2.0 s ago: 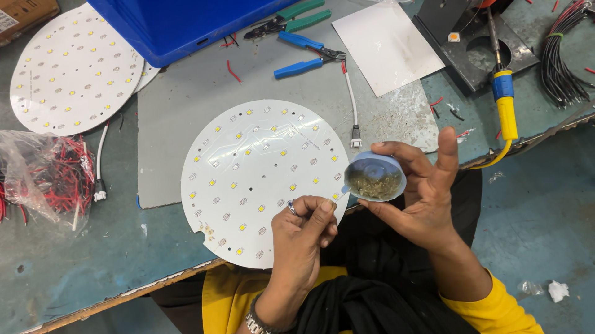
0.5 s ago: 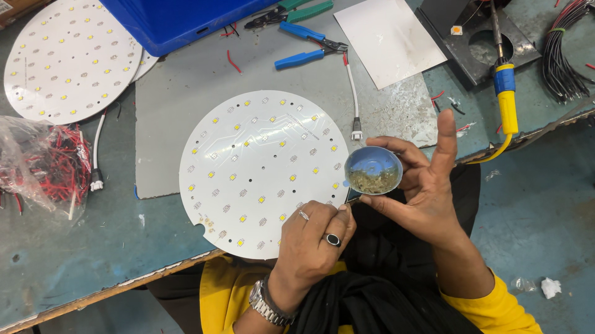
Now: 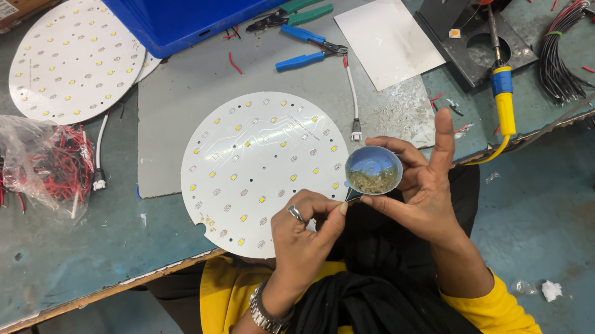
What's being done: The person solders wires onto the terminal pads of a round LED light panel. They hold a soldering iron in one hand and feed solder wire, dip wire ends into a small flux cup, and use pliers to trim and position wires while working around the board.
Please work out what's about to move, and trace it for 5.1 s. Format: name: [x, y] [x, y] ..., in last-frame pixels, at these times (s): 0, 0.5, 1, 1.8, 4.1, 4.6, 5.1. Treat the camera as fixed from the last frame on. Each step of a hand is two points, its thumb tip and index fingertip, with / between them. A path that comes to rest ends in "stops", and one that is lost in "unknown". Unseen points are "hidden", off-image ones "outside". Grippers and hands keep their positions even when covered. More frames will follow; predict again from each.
round white LED panel: [265, 174] [265, 174] [265, 174] [266, 169] [236, 176] stops
small blue flux cup: [374, 171] [376, 171] [399, 143] [404, 111] stops
short thin bare wire: [352, 200] [354, 200] hidden hidden [298, 136] [286, 136] [290, 145]
left hand: [343, 208]/[337, 209] [343, 209]/[341, 213] [331, 209]/[328, 209] [252, 216]/[256, 209] [285, 143]/[284, 138] [270, 147]/[272, 141] [274, 158]/[275, 154]
right hand: [366, 197]/[446, 114] [367, 199]/[448, 113] [385, 168]/[472, 93] [431, 141]/[491, 99] unknown

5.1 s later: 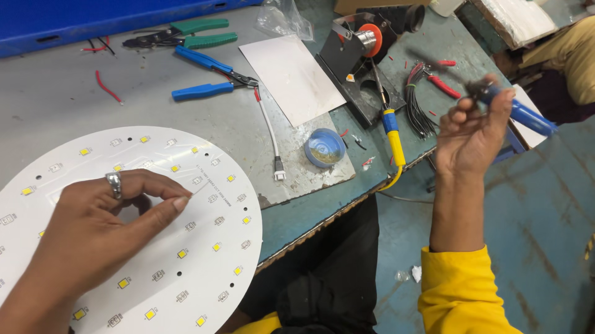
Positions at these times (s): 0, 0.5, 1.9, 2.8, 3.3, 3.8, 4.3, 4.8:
blue soldering iron: [493, 96] [403, 56] [319, 156] [303, 120] [282, 141] [397, 149] [442, 174] [430, 174]
short thin bare wire: [200, 188] [205, 187] [71, 110] [91, 116] hidden hidden hidden hidden
left hand: [179, 207]/[179, 201] [184, 204]/[187, 200] [51, 129]/[57, 138] [65, 137]/[68, 145] outside outside outside outside
right hand: [507, 95]/[486, 84] [380, 61]/[411, 30] [319, 181]/[304, 181] [300, 151]/[292, 131] [292, 169]/[269, 151] [378, 159]/[391, 142] [452, 168]/[452, 165] [431, 169]/[432, 163]

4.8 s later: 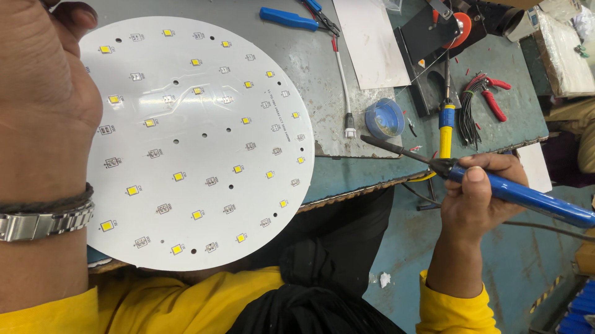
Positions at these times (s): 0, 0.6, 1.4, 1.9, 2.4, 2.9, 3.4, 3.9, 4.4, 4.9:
blue soldering iron: [474, 176] [476, 176] [469, 171] [458, 166] [447, 158] [441, 163] [437, 157] [420, 157] [393, 137] [376, 126]
short thin bare wire: hidden hidden hidden hidden hidden [244, 122] [285, 125] [270, 131] [275, 130] [276, 128]
left hand: outside outside/[52, 10] outside/[56, 18] outside outside [224, 130]/[221, 126] [271, 125]/[269, 122] [257, 133]/[248, 133] [265, 136]/[252, 137] [263, 136]/[257, 137]
right hand: [480, 171]/[478, 168] [477, 167]/[475, 168] [469, 161]/[464, 164] [465, 155]/[453, 157] [459, 146]/[445, 153] [457, 163]/[440, 164] [462, 172]/[449, 168] [448, 168]/[440, 161] [415, 151]/[415, 145] [391, 132]/[395, 125]

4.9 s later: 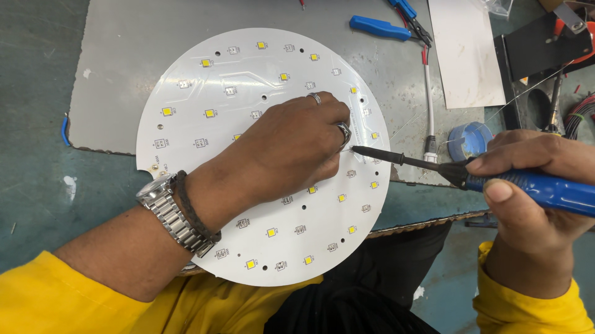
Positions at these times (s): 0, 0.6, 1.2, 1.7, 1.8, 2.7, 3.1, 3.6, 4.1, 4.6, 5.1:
blue soldering iron: [479, 178] [491, 173] [526, 164] outside outside outside outside outside hidden hidden hidden
blue-handled cutting pliers: [394, 20] [394, 20] [394, 20] [394, 20] [394, 20] [394, 20] [394, 20] outside [461, 89] [423, 117] [422, 119]
short thin bare wire: [347, 149] [350, 150] [340, 153] [331, 157] [332, 155] [340, 152] [342, 151] [350, 147] hidden hidden hidden
left hand: [332, 156]/[325, 156] [329, 162]/[330, 152] [329, 157]/[327, 153] [316, 163]/[308, 157] [315, 161]/[309, 156] [327, 155]/[320, 149] [328, 152]/[321, 149] [332, 150]/[324, 149] [334, 151]/[330, 146] [337, 158]/[332, 149] [336, 156]/[331, 148]
right hand: [488, 178]/[492, 167] [502, 176]/[501, 165] [558, 173]/[548, 168] outside outside outside [431, 25]/outside outside [562, 56]/[538, 19] [512, 102]/[479, 71] [518, 108]/[472, 80]

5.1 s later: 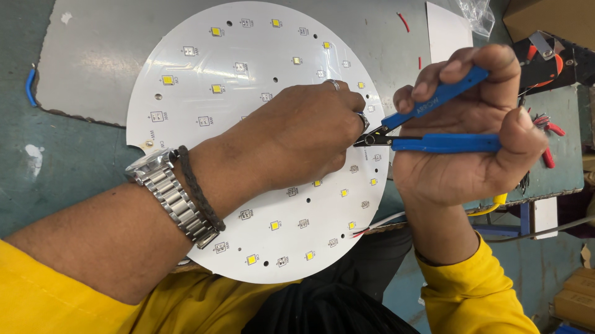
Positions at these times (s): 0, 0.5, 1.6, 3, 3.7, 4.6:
round white LED panel: [258, 141] [258, 141] [276, 150] [316, 193] stops
small blue flux cup: [447, 153] [447, 153] [447, 153] [447, 153] [448, 155] [424, 239]
blue-handled cutting pliers: [428, 121] [481, 64] [417, 58] stops
short white cable with connector: [386, 220] [386, 220] [452, 86] [406, 37] stops
short thin bare wire: hidden [348, 145] hidden [276, 166] [350, 209] [391, 244]
left hand: [333, 151]/[329, 143] [330, 146]/[325, 141] [307, 15]/[292, 14] [256, 172]/[254, 156] [337, 219]/[340, 211] [381, 249]/[380, 242]
right hand: [517, 118]/[477, 88] [551, 53]/[515, 18] [438, 105]/[454, 103] [404, 186]/[429, 142] [416, 163]/[487, 135] [371, 239]/[481, 240]

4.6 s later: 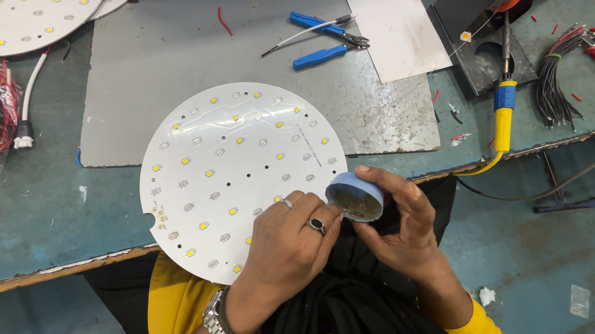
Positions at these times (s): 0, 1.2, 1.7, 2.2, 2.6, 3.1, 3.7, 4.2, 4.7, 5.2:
small blue flux cup: [354, 197] [405, 120] stops
blue soldering iron: hidden hidden hidden hidden outside outside outside [560, 100] [502, 172] [490, 173]
short thin bare wire: [346, 212] [217, 193] [222, 188] [300, 123] [288, 129] [286, 135] [286, 132] [292, 129] stops
left hand: [338, 218]/[332, 211] [203, 209]/[200, 202] [204, 201]/[202, 191] [288, 132]/[286, 131] [272, 140]/[272, 133] [268, 146]/[264, 142] [269, 142]/[266, 138] [277, 137]/[275, 135] [282, 138]/[277, 137] [282, 137]/[277, 137]
right hand: [352, 216]/[411, 184] [488, 124]/[519, 91] unknown

